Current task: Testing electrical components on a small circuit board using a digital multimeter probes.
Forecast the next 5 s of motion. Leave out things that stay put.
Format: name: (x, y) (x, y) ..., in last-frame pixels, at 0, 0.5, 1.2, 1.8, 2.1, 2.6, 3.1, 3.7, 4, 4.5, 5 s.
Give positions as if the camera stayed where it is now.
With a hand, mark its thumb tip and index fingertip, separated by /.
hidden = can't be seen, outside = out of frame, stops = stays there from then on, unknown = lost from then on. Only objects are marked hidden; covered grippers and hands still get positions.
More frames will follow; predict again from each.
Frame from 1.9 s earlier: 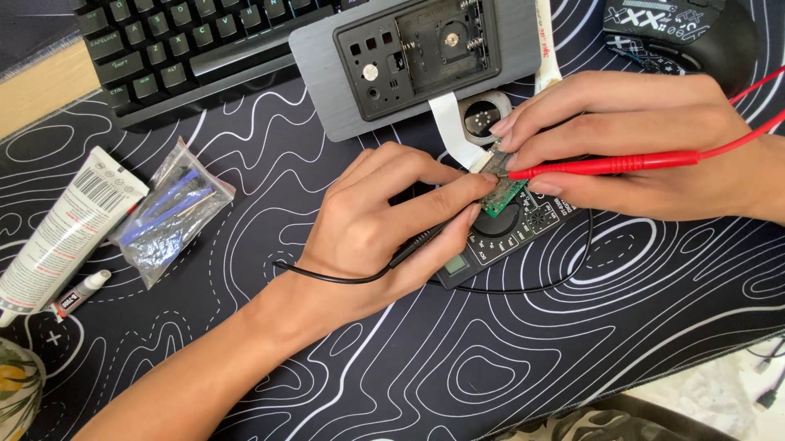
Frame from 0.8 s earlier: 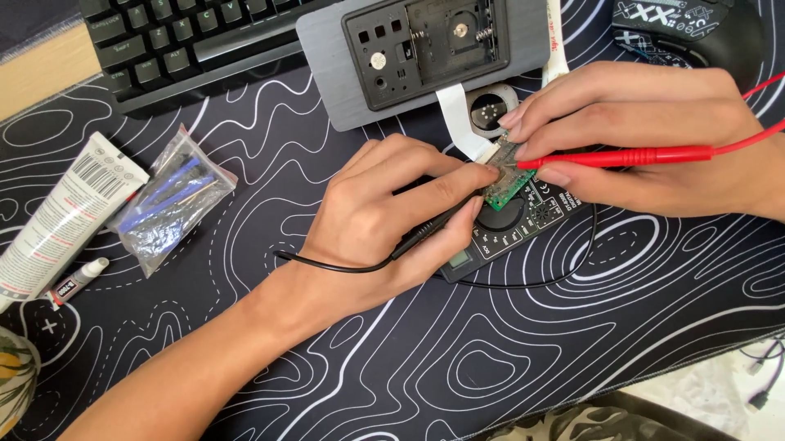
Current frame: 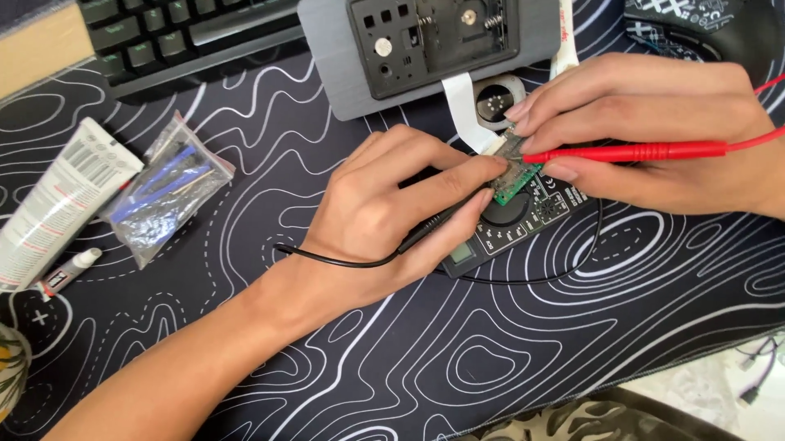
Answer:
red multimeter probe: (624, 153) (623, 155) (630, 153) (631, 150) (622, 144) (621, 152) (628, 157) (635, 145) (639, 141) (633, 146) (631, 140)
black multimeter probe: (433, 223) (435, 222) (436, 223) (439, 213) (435, 221) (438, 221) (444, 222) (445, 219) (450, 217) (444, 212) (442, 213)
small green circuit board: (514, 167) (514, 167) (519, 165) (521, 164) (511, 169) (511, 177) (527, 177) (530, 171) (536, 167) (526, 167) (522, 165)
left hand: (484, 192)/(504, 168) (484, 191)/(505, 169) (488, 191)/(509, 168) (490, 191)/(508, 157) (483, 195)/(505, 166) (487, 197)/(506, 167) (499, 193)/(518, 164) (499, 193)/(512, 168) (502, 190)/(522, 164) (497, 188)/(512, 161) (491, 187)/(513, 158)
right hand: (546, 165)/(529, 151) (546, 168)/(527, 151) (556, 168)/(536, 151) (553, 168)/(530, 152) (540, 156)/(527, 148) (535, 160)/(524, 148) (552, 171)/(539, 149) (563, 159)/(551, 144) (561, 162)/(555, 143) (555, 166)/(542, 144) (551, 162)/(540, 142)

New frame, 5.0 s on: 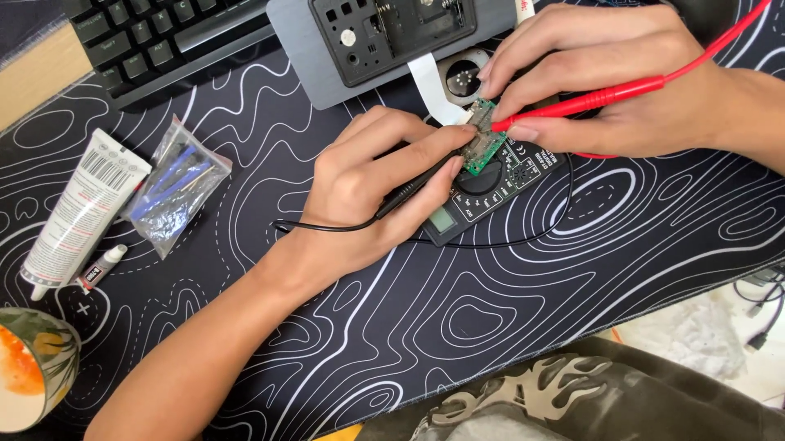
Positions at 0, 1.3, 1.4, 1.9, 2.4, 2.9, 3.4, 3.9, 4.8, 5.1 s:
red multimeter probe: (579, 104) (579, 99) (579, 99) (578, 97) (580, 97) (585, 94) (591, 93) (596, 82) (586, 89) (580, 89)
small green circuit board: (482, 137) (483, 134) (483, 133) (481, 132) (483, 134) (482, 130) (485, 128) (485, 120) (480, 129) (480, 127)
right hand: (509, 132)/(499, 113) (508, 129)/(498, 110) (508, 129)/(499, 110) (508, 128)/(498, 108) (507, 123)/(505, 108) (512, 122)/(500, 105) (520, 118)/(504, 101) (526, 116)/(504, 98) (509, 111)/(497, 97) (508, 113)/(495, 100)

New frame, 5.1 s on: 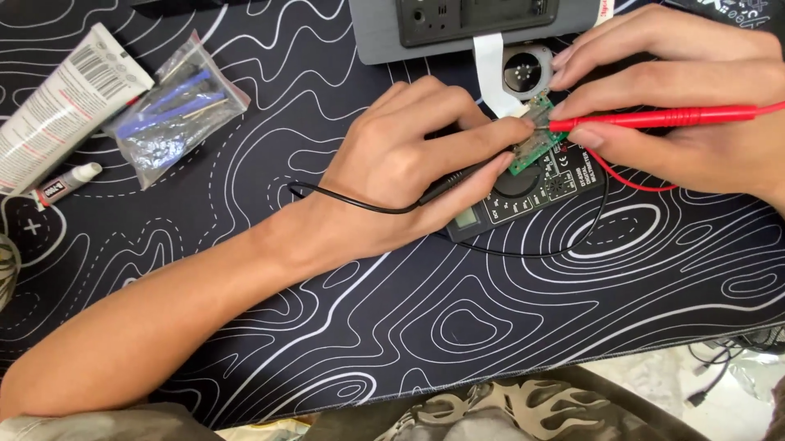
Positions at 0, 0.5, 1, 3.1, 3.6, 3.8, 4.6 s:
red multimeter probe: (653, 119) (654, 119) (656, 115) (657, 134) (661, 150) (663, 141) (668, 134)
black multimeter probe: (457, 179) (461, 174) (463, 172) (457, 187) (457, 199) (453, 196) (461, 185)
right hand: (568, 126)/(557, 110) (563, 125)/(556, 111) (566, 125)/(557, 109) (576, 154)/(561, 134) (575, 162)/(566, 139) (575, 156)/(564, 137) (584, 156)/(559, 128)

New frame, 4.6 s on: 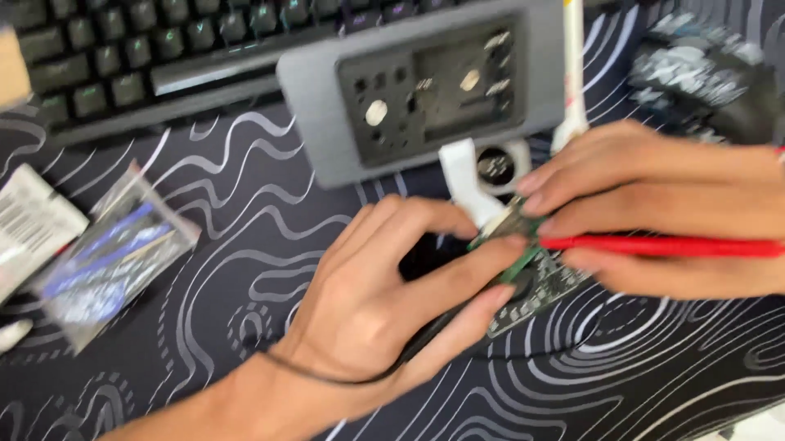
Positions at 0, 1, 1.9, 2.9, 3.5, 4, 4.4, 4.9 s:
left hand: (500, 289)/(514, 242) (489, 277)/(495, 251) (486, 280)/(494, 259) (488, 282)/(496, 259) (492, 288)/(498, 267) (491, 287)/(500, 262) stops
right hand: (572, 266)/(538, 237) (569, 249)/(552, 230) (568, 251)/(546, 235) (570, 256)/(543, 232) (569, 247)/(547, 230) (576, 244)/(538, 222) stops

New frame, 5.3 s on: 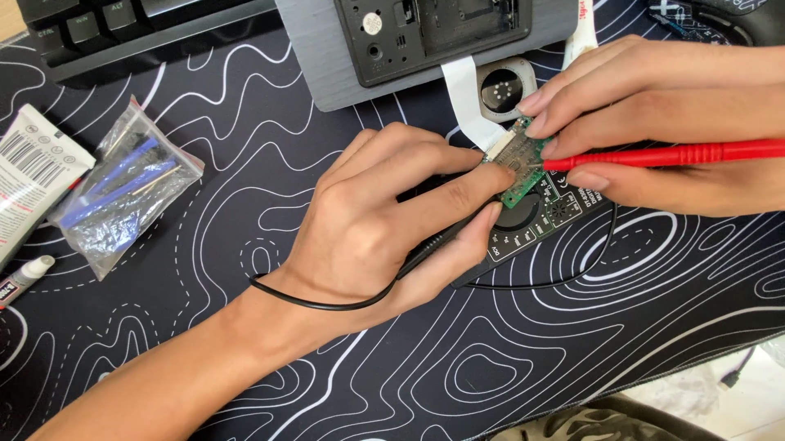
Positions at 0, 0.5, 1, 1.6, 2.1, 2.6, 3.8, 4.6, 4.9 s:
black multimeter probe: (438, 240) (437, 241) (435, 243) (438, 244) (438, 242) (441, 237) (454, 238) stops
small green circuit board: (519, 163) (520, 161) (522, 161) (523, 163) (526, 161) (527, 163) (539, 165) stops
left hand: (494, 203)/(508, 181) (493, 202)/(509, 179) (493, 204)/(508, 183) (495, 203)/(506, 185) (497, 202)/(508, 181) (501, 201)/(513, 179) (512, 207)/(523, 181) stops
right hand: (579, 177)/(546, 152) (583, 167)/(549, 145) (581, 166)/(549, 146) (581, 170)/(547, 146) (570, 162)/(552, 149) (572, 171)/(553, 151) (582, 176)/(562, 155) (564, 167)/(548, 146) (562, 165)/(547, 144)

